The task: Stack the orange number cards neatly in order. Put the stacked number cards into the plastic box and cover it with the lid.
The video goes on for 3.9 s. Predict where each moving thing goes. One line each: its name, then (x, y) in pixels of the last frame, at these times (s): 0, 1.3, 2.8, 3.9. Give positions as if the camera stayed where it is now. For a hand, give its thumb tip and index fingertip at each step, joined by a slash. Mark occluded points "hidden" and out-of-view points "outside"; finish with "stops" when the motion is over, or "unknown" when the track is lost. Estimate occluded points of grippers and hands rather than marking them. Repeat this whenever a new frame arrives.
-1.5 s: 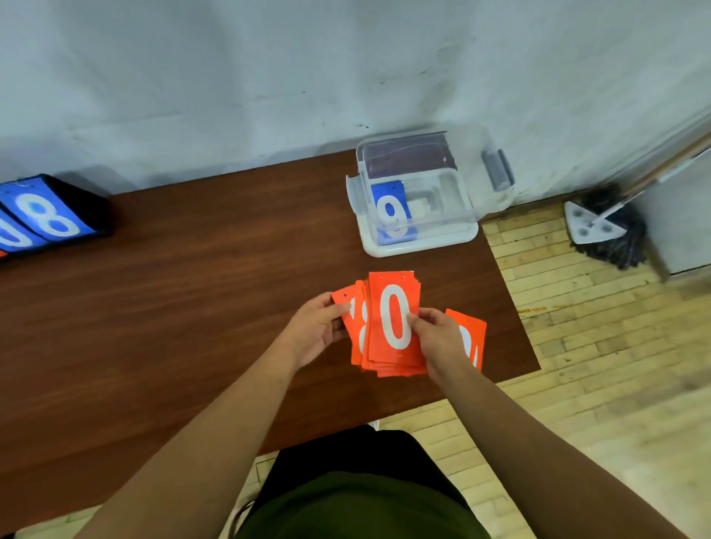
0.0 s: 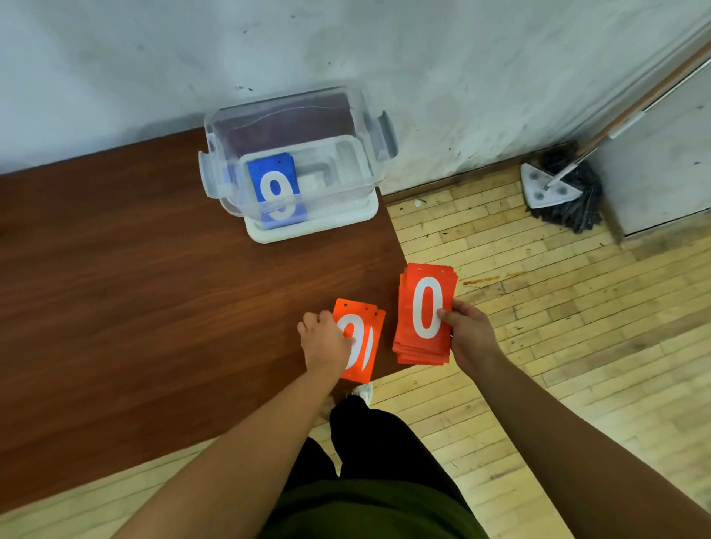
stack of orange number cards: (427, 312) (321, 319) (287, 291) (324, 174)
left hand: (349, 331)/(328, 319) (300, 309)/(291, 289) (226, 283)/(225, 274) (231, 170)/(209, 153)
right hand: (438, 308)/(440, 302) (323, 308)/(325, 289) (270, 299)/(277, 291) (323, 141)/(330, 147)

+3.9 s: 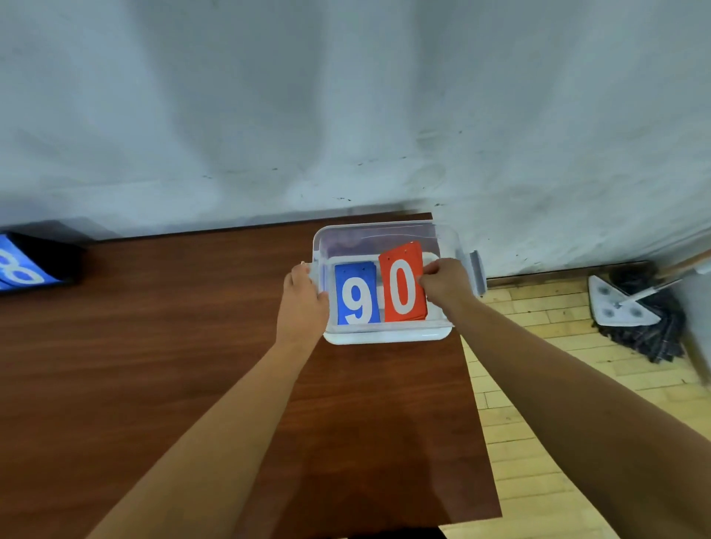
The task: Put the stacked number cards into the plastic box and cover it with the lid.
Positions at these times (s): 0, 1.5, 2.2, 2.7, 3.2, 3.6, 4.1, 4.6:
stack of orange number cards: (402, 283) (258, 336) (236, 350) (236, 350) (236, 350) (236, 350) hidden hidden
clear plastic box: (389, 278) (210, 335) (184, 350) stops
white lid with gray handle: (388, 302) (388, 302) (388, 302) (380, 297) (394, 293) (335, 262) (196, 332) (207, 335)
left hand: (329, 287)/(313, 268) (120, 360)/(125, 354) (243, 322)/(237, 305) (352, 312)/(326, 294) (344, 311)/(336, 283) (245, 287)/(231, 254) (86, 389)/(74, 358) (102, 387)/(91, 359)
right hand: (415, 270)/(419, 272) (292, 336)/(291, 342) (345, 317)/(357, 307) (431, 307)/(449, 295) (449, 314)/(463, 305) (402, 300)/(408, 289) (253, 349)/(261, 330) (262, 354)/(276, 332)

